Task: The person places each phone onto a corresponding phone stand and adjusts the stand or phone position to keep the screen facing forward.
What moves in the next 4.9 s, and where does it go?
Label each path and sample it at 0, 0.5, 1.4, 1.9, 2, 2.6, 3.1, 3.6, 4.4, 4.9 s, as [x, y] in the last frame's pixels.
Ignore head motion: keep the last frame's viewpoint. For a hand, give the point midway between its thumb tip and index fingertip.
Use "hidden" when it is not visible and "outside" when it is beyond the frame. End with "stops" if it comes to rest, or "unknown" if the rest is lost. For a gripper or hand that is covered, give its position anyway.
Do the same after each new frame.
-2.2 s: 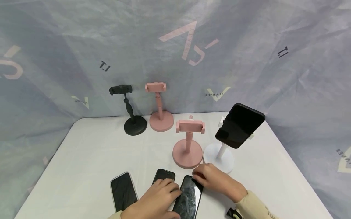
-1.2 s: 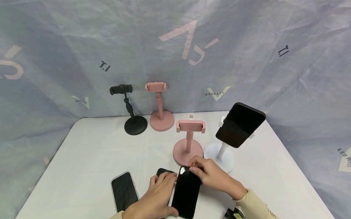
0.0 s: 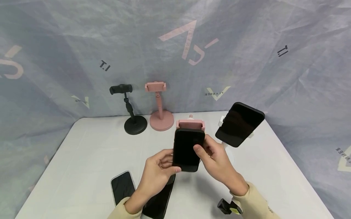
black smartphone: [188, 150] [185, 130] [201, 120] [193, 123] [193, 124] [192, 125] stops
left hand: [182, 161] [179, 142] [179, 130] [181, 125] stops
right hand: [194, 145] [189, 139] [201, 136] [197, 139] [196, 139] [198, 136] [204, 128] stops

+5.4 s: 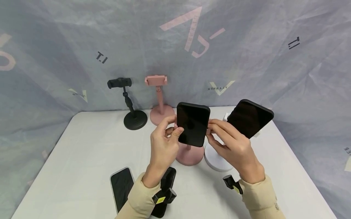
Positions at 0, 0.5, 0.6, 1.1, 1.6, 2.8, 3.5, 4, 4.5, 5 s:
left hand: [184, 123] [184, 124] [185, 125] [185, 125] [183, 124] [184, 124] [185, 123] [184, 136] [167, 140] [154, 115]
right hand: [209, 128] [205, 129] [204, 129] [207, 131] [209, 130] [208, 131] [206, 132] [205, 141] [184, 164] [161, 150]

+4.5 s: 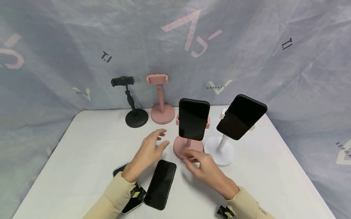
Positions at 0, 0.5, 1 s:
left hand: [168, 135] [155, 112] [157, 94]
right hand: [184, 158] [162, 145] [154, 129]

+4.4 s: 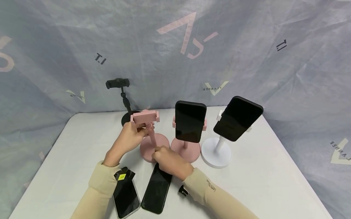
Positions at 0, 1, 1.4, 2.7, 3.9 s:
left hand: [150, 127] [150, 130] [149, 131] [151, 140] [155, 191]
right hand: [157, 160] [157, 163] [157, 164] [163, 168] [169, 174]

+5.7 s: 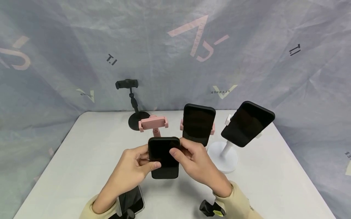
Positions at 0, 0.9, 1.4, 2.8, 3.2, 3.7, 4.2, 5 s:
black smartphone: [164, 158] [149, 128] [153, 123] [153, 122] [154, 122] [153, 124] [150, 126] [151, 128]
left hand: [162, 158] [146, 130] [135, 125] [147, 123] [148, 124] [147, 124] [144, 125] [146, 126]
right hand: [171, 153] [164, 144] [163, 139] [164, 136] [164, 136] [161, 139] [167, 134] [164, 131]

